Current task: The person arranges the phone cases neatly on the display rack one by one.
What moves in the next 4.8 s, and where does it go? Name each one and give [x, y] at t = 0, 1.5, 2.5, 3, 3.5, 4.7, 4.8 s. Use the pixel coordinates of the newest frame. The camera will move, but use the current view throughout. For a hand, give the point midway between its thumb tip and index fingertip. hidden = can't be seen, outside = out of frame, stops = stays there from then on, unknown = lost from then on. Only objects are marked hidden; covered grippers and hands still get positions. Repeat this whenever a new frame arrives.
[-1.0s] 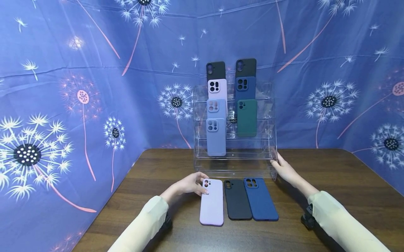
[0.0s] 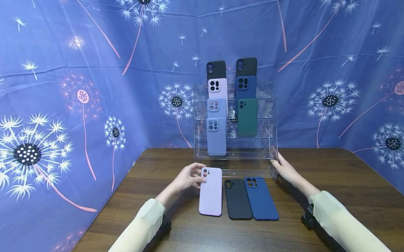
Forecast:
lilac phone case: [211, 191] [222, 164] [240, 139] [244, 131] [247, 139] stops
left hand: [210, 175] [217, 148] [234, 127] [240, 121] [245, 125] [239, 140] [239, 144]

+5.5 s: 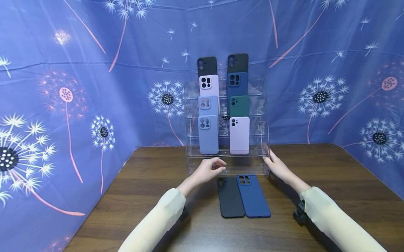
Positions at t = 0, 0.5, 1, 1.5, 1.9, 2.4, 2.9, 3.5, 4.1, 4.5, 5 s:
black phone case: [230, 197] [230, 197] [229, 199] [228, 200] [227, 200] [228, 200] [229, 199] [227, 192] [222, 185] [217, 177] [209, 158]
left hand: [229, 168] [229, 182] [225, 188] [224, 186] [222, 190] [224, 191] [227, 182] [224, 176] [218, 168] [214, 160] [204, 145]

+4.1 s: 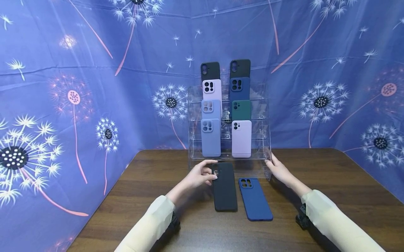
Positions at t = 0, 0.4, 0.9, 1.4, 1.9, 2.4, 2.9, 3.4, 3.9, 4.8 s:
black phone case: [224, 187] [220, 179] [212, 160] [207, 154] [209, 157] stops
left hand: [221, 171] [216, 163] [207, 148] [205, 142] [207, 146] [205, 146] [202, 147] [200, 147] [203, 155] [204, 160]

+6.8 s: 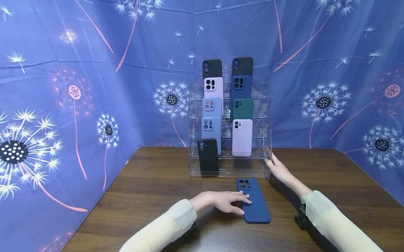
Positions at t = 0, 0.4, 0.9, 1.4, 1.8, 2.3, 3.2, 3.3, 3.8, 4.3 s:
dark blue phone case: [253, 200] [246, 205] [246, 206] [246, 206] [247, 211] [245, 208] [241, 182] [240, 177] [238, 154] [238, 150]
left hand: [252, 210] [245, 205] [245, 186] [244, 193] [246, 197] [245, 191] [239, 164] [238, 159] [234, 141] [237, 138]

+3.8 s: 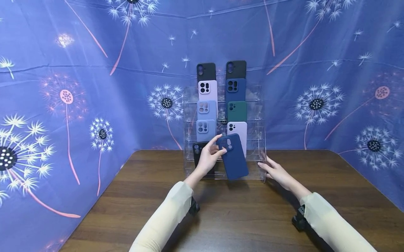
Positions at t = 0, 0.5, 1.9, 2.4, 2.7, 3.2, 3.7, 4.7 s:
left hand: [228, 143] [231, 140] [227, 144] [204, 142] [202, 143] [203, 142] [203, 142] [200, 143]

